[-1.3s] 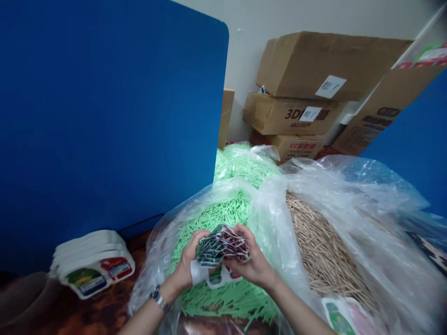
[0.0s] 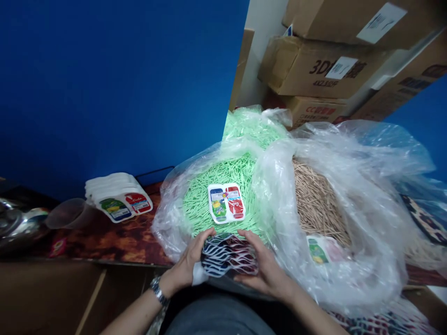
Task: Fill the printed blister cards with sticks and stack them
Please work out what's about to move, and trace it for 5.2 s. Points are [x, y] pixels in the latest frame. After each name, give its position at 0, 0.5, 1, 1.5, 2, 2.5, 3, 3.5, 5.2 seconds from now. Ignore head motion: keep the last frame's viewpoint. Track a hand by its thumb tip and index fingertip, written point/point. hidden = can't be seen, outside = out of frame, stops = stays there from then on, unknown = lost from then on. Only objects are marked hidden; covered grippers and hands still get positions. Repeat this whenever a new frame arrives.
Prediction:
stack of filled printed blister cards: [229, 256] [221, 251] [222, 250] [222, 250] [220, 251] [223, 249] [305, 293] outside [333, 329]
right hand: [238, 276]/[242, 236] [234, 274]/[218, 271] [231, 270]/[220, 264] [234, 272]/[218, 267] [222, 274]/[221, 263] [231, 267]/[224, 236] [246, 247]/[232, 230] outside outside

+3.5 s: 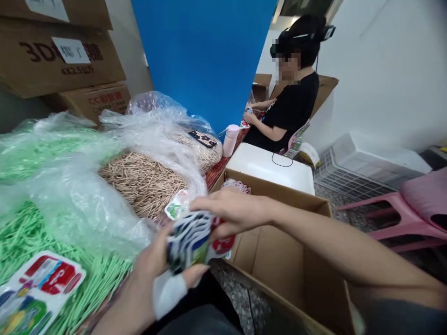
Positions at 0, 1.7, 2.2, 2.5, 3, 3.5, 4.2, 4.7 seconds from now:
stack of filled printed blister cards: [199, 239] [223, 238] [217, 236] [200, 249] hidden hidden hidden hidden
green and red printed blister card: [36, 296] [36, 296] [36, 296] [36, 296] [35, 302] [46, 295] [5, 313] outside
right hand: [207, 238]/[188, 217] [237, 260]/[234, 256] [215, 247]/[210, 232] [194, 236]/[191, 236] [32, 283]/[27, 271] [26, 266]/[37, 263] outside outside

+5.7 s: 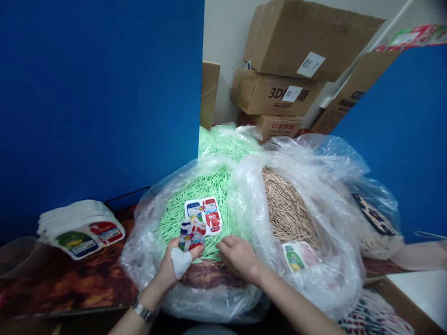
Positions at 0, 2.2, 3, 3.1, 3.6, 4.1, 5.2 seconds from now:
green and red printed blister card: [192, 235] hidden [252, 240] [252, 238] [259, 235] [255, 233] [246, 239]
small bunch of brown sticks: hidden [294, 226] [295, 222] [295, 222] [325, 211] [281, 224] [274, 222]
right hand: [221, 251]/[221, 252] [294, 223]/[286, 223] [293, 217]/[287, 220] [295, 217]/[288, 220] [320, 213]/[301, 213] [286, 220]/[274, 218] [286, 220]/[291, 205]

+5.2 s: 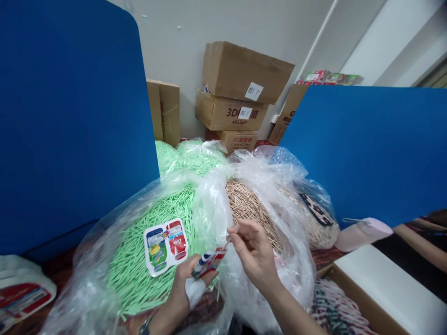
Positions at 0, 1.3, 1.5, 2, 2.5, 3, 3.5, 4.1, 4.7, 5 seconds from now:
green and red printed blister card: [210, 262] [167, 272] [164, 273] [160, 276] [150, 259] [154, 264] [149, 258] [158, 254] [168, 259] [162, 267]
small bunch of green sticks: hidden hidden hidden hidden hidden hidden [195, 264] [200, 257] [200, 227] [182, 242]
left hand: [215, 270]/[214, 266] [174, 278]/[164, 275] [164, 278]/[154, 278] [163, 276]/[159, 289] [146, 281]/[130, 297] [152, 282]/[141, 297] [152, 275]/[151, 278] [159, 274]/[151, 289] [170, 277]/[162, 293] [169, 276]/[163, 293]
right hand: [237, 237]/[240, 221] [185, 255]/[181, 236] [192, 253]/[182, 241] [152, 268]/[173, 265] [183, 283]/[183, 285] [181, 287]/[181, 286] [185, 258]/[187, 266] [196, 242]/[193, 246] [194, 230]/[186, 233] [175, 244]/[166, 252]

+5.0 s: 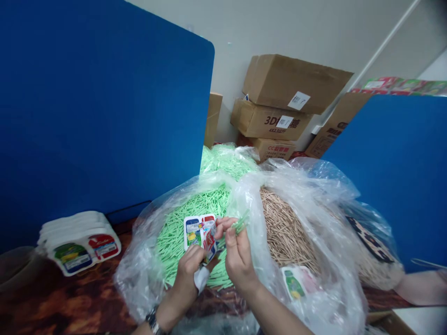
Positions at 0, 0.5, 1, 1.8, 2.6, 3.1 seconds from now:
green and red printed blister card: [209, 248] [206, 252] [204, 259] [152, 209] stops
green and red printed blister card: [200, 234] [200, 234] [200, 234] [200, 234] [204, 227] [207, 250]
left hand: [214, 258]/[209, 270] [211, 257]/[210, 263] [205, 265]/[208, 260] [151, 206]/[146, 205] [186, 230]/[182, 217] [218, 260]/[216, 240]
right hand: [231, 228]/[221, 233] [219, 248]/[214, 222] [221, 243]/[223, 244] [211, 230]/[209, 224] [212, 209]/[214, 212] [214, 229]/[214, 234]

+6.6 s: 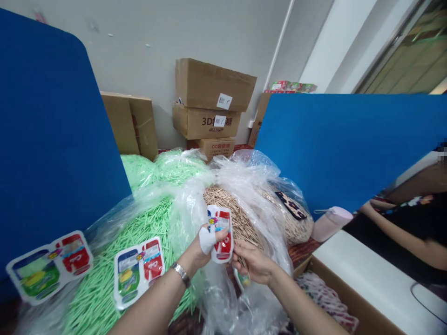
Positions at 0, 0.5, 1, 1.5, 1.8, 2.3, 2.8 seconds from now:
green and red printed blister card: [220, 234] [208, 252] [213, 262] [201, 262] [189, 262] [163, 283] [125, 274]
small bunch of brown sticks: [241, 259] [245, 232] [236, 229] hidden hidden hidden hidden
left hand: [231, 231]/[231, 230] [220, 258]/[212, 263] [219, 272]/[214, 275] [214, 270]/[209, 272] [203, 268]/[201, 261] [165, 288]/[163, 288] [126, 292]/[104, 308]
right hand: [232, 246]/[231, 251] [246, 219]/[240, 223] [234, 229]/[226, 233] [215, 250]/[206, 229] [202, 251]/[194, 238] [159, 272]/[176, 275] [166, 305]/[162, 308]

